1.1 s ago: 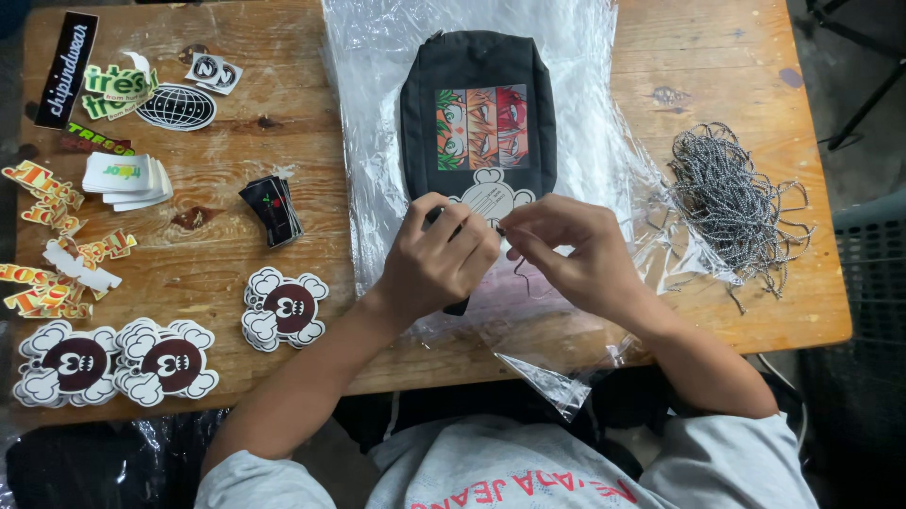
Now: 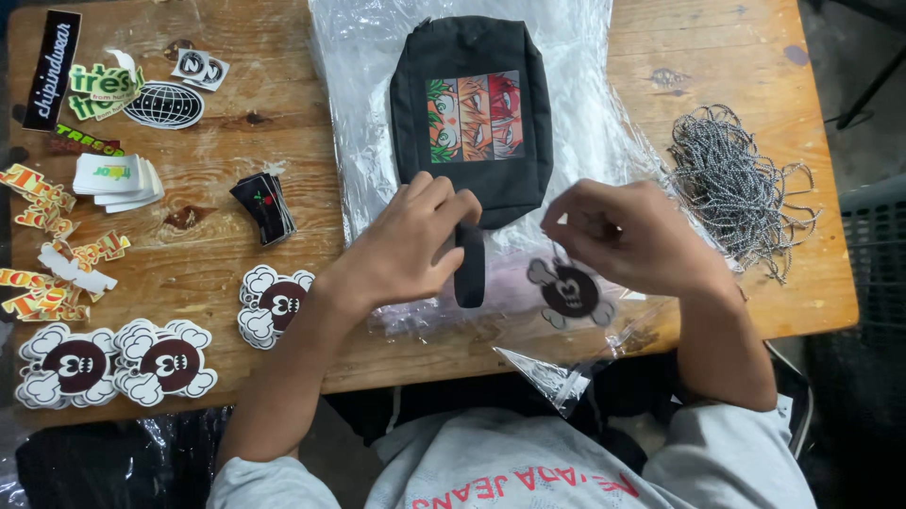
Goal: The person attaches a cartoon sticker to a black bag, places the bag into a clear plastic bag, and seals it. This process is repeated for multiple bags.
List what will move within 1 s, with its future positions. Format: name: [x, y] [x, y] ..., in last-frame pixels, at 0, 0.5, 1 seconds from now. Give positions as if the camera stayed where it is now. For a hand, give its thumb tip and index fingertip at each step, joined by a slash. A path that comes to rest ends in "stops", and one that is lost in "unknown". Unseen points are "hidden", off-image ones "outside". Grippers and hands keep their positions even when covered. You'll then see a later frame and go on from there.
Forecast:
cartoon skull tag with string: [571, 293] [528, 277] [502, 258]
left hand: [456, 248]/[475, 216] [488, 237]/[482, 243] [456, 209]/[450, 233]
right hand: [558, 233]/[549, 225] [515, 239]/[509, 228] [523, 208]/[517, 214]

